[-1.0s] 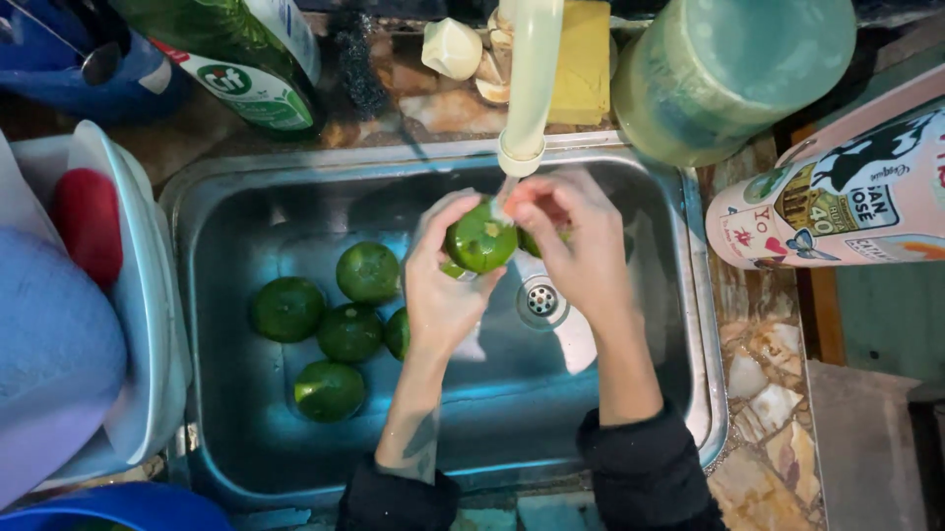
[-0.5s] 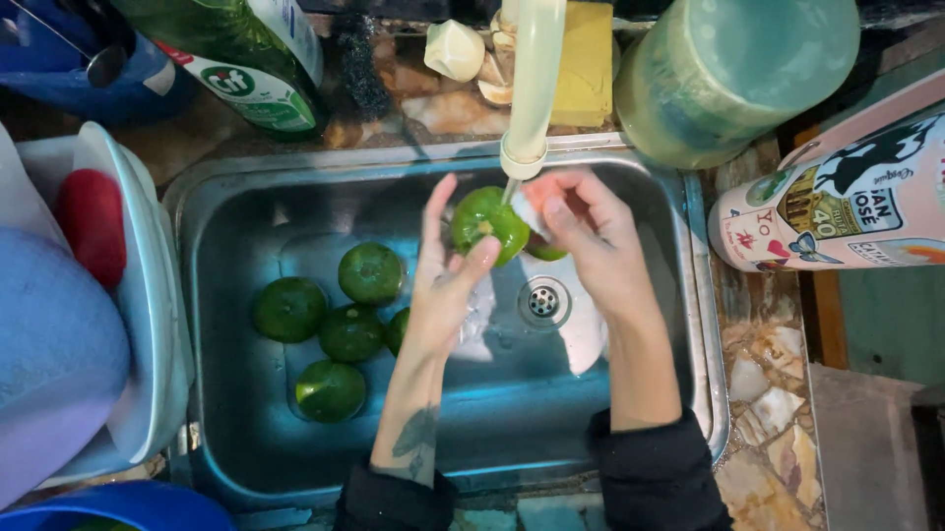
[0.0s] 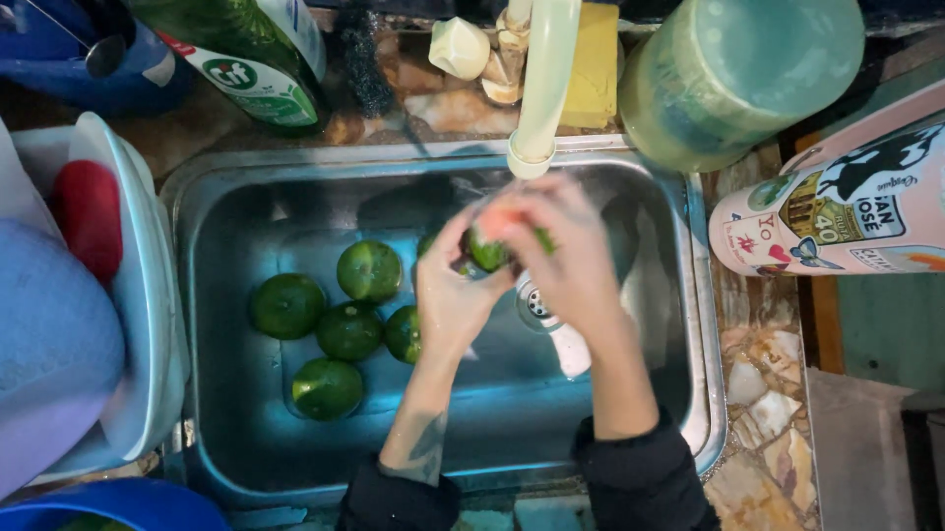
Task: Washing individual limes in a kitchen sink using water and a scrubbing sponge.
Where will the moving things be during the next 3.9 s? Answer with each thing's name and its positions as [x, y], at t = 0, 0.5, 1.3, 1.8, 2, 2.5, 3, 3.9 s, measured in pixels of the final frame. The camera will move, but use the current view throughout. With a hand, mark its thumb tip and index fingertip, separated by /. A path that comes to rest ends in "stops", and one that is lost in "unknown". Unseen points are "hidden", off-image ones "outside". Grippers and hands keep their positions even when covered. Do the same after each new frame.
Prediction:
green lime: [486, 245] [489, 242] [466, 223] [488, 237] [480, 236] [484, 234] [475, 234] [453, 221]
small orange-and-white scrubbing sponge: [501, 218] [530, 205] [527, 221] [523, 217] [503, 239] [494, 235] [485, 223] [526, 239]
left hand: [525, 264]/[489, 201] [514, 271]/[487, 211] [478, 238]/[435, 194] [522, 265]/[478, 195] [523, 264]/[480, 197] [520, 259]/[473, 193] [434, 221]/[485, 214] [396, 222]/[456, 198]
right hand: [511, 225]/[511, 209] [523, 216]/[524, 198] [523, 217]/[516, 212] [520, 229]/[520, 211] [511, 243]/[511, 224] [510, 243]/[505, 221] [497, 231]/[501, 209] [529, 248]/[525, 226]

